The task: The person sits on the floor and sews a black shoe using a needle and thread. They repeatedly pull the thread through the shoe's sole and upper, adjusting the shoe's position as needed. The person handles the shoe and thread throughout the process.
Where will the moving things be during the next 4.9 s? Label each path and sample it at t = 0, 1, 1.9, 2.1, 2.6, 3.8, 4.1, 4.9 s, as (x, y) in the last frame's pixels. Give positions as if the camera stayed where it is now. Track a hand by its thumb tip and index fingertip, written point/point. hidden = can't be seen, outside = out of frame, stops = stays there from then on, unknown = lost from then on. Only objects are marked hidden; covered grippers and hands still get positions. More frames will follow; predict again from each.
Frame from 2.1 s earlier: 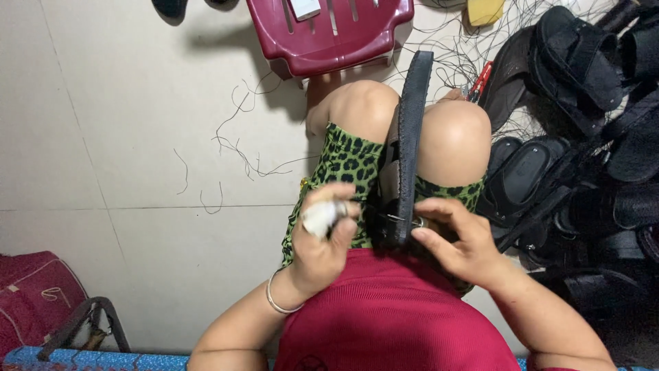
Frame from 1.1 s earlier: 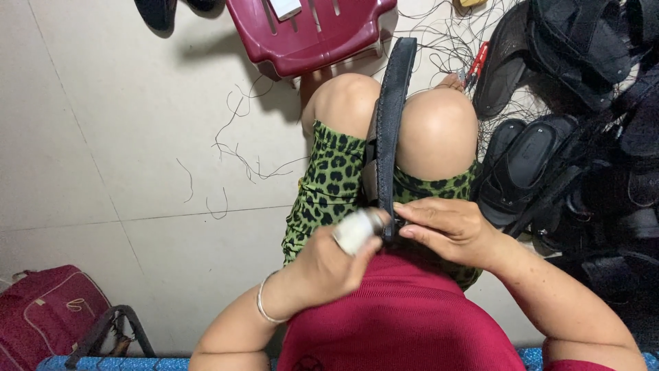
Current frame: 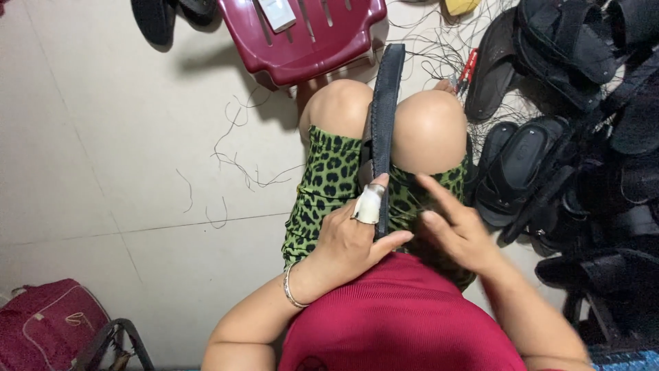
brown cross-strap sandal with black sole: (382, 139) (373, 139) (373, 142) (364, 137) (373, 132) (348, 113) (358, 116) (299, 241)
wooden-handled sewing awl: (430, 206) (451, 221) (419, 222) (433, 222) hidden hidden hidden hidden
small reddish thread snips: hidden hidden hidden hidden hidden (444, 106) (449, 151) (554, 167)
left hand: (411, 232)/(386, 176) (391, 226)/(379, 179) (412, 239)/(392, 183) (405, 237)/(393, 198) (408, 228)/(410, 208) (451, 166)/(417, 176) (427, 188)/(407, 193) (331, 237)/(356, 239)
right hand: (431, 218)/(419, 184) (423, 223)/(418, 228) (411, 226)/(409, 202) (444, 234)/(426, 239) (493, 245)/(486, 270) (440, 117)/(448, 114) (447, 159)/(449, 152) (543, 197)/(550, 168)

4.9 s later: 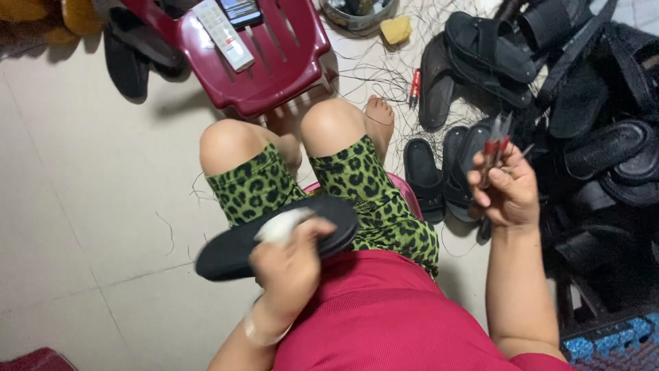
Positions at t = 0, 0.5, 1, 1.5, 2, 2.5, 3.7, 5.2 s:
brown cross-strap sandal with black sole: (276, 239) (311, 222) (307, 221) (320, 233) (320, 233) (320, 233) (320, 233) (182, 172)
small reddish thread snips: (494, 146) (400, 199) (393, 195) (518, 179) (448, 193) (373, 207) (411, 173) (435, 141)
short black thread: hidden (378, 200) (387, 197) (349, 210) (316, 221) (285, 231) (163, 225) hidden
left hand: (305, 229)/(328, 228) (350, 175)/(355, 184) (368, 174)/(374, 181) (249, 187)/(259, 183) (278, 213)/(284, 206) (257, 247)/(258, 240) (148, 247)/(131, 243) (183, 196)/(184, 203)
right hand: (491, 174)/(493, 149) (406, 207)/(400, 202) (386, 204)/(392, 192) (511, 195)/(499, 171) unknown

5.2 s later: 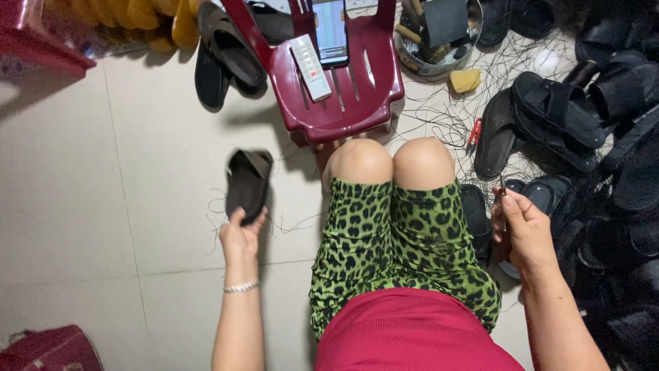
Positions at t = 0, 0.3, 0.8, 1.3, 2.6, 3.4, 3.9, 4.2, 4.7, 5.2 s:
brown cross-strap sandal with black sole: (248, 185) (219, 52) (219, 52) (219, 52) (219, 52) hidden hidden hidden hidden hidden
black slide sandal: (544, 196) (544, 196) (544, 196) (551, 206) (440, 209) (414, 211) (411, 211) (413, 210) (412, 207) (414, 219)
small reddish thread snips: (502, 192) (484, 189) (473, 174) (461, 136) stops
left hand: (244, 207)/(242, 213) (221, 106)/(220, 107) (399, 202)/(395, 181) (391, 177)/(384, 165) (384, 212)/(384, 213) (427, 273)/(396, 222) (439, 275)/(403, 215) (443, 274)/(407, 214) (442, 261)/(416, 213) (426, 296)/(417, 276)
right hand: (504, 198)/(496, 192) (490, 194)/(484, 189) (469, 178)/(475, 180) (540, 240)/(545, 237) (515, 229)/(514, 202) (468, 263)/(453, 231) (485, 268)/(443, 245) (495, 268)/(444, 245) (456, 261)/(443, 241) (459, 245)/(450, 239)

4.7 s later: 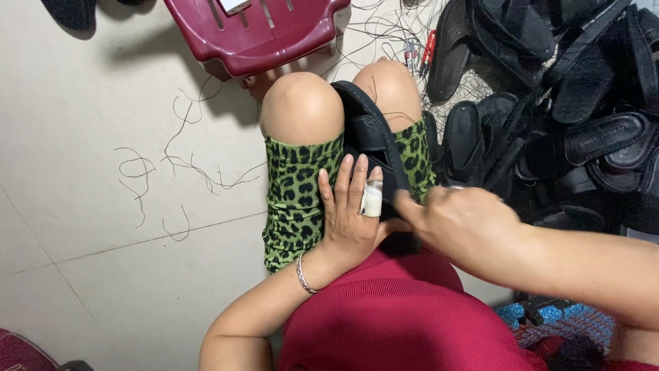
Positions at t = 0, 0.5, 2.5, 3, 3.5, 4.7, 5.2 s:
wooden-handled sewing awl: (429, 210) (428, 211) (401, 199) (382, 193) (495, 213) hidden hidden
long black thread: hidden hidden (232, 236) (358, 212) (435, 221) (347, 198) (375, 213)
left hand: (407, 218)/(377, 170) (392, 258)/(382, 237) (113, 256)/(120, 250) (349, 242)/(355, 237) (332, 211)/(321, 198) (311, 212)/(308, 196) (354, 224)/(332, 212)
right hand: (422, 218)/(407, 196) (424, 200)/(413, 192) unknown

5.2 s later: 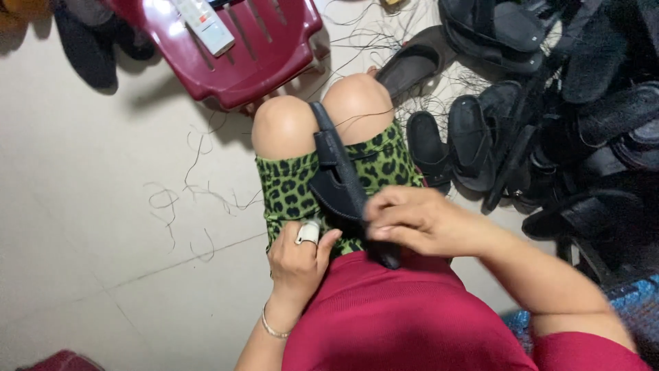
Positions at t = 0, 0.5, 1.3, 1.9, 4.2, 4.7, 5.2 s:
black slide sandal: (345, 183) (345, 183) (353, 180) (346, 170) (350, 177) stops
long black thread: (345, 222) (337, 229) (361, 114) (361, 114) (332, 223) (244, 179) (361, 109)
left hand: (338, 232)/(317, 223) (297, 276)/(312, 258) (383, 231)/(333, 172) (377, 213)/(339, 171) (302, 251)/(322, 257) (157, 154)/(174, 141) (279, 198)/(221, 161)
right hand: (379, 234)/(373, 235) (448, 130)/(447, 119) (429, 226)/(381, 203) (382, 205)/(368, 195) (572, 87)/(573, 71) (393, 185)/(390, 214) (419, 206)/(382, 181)

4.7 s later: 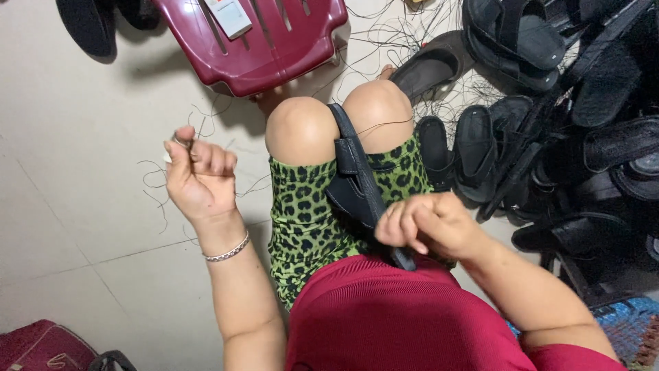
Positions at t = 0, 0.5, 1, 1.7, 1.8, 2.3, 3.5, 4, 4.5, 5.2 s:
wooden-handled sewing awl: hidden hidden hidden hidden hidden hidden (456, 228) (406, 214) hidden hidden
long black thread: (263, 185) (388, 124) (388, 124) (354, 220) (354, 216) (325, 222) (357, 224) (383, 218) (295, 215) (264, 208)
left hand: (170, 147)/(189, 135) (296, 208)/(239, 164) (400, 227)/(368, 177) (356, 242)/(358, 231) (363, 230)/(356, 217) (310, 220)/(303, 214) (351, 237)/(347, 219) (349, 234)/(343, 227) (224, 210)/(231, 213) (170, 179)/(188, 176)
right hand: (416, 209)/(407, 235) (433, 226)/(399, 197) (421, 220)/(405, 210) (390, 220)/(387, 212) (392, 221)/(387, 213) (415, 243)/(413, 240) (423, 256)/(417, 216) (421, 209)/(404, 194) unknown

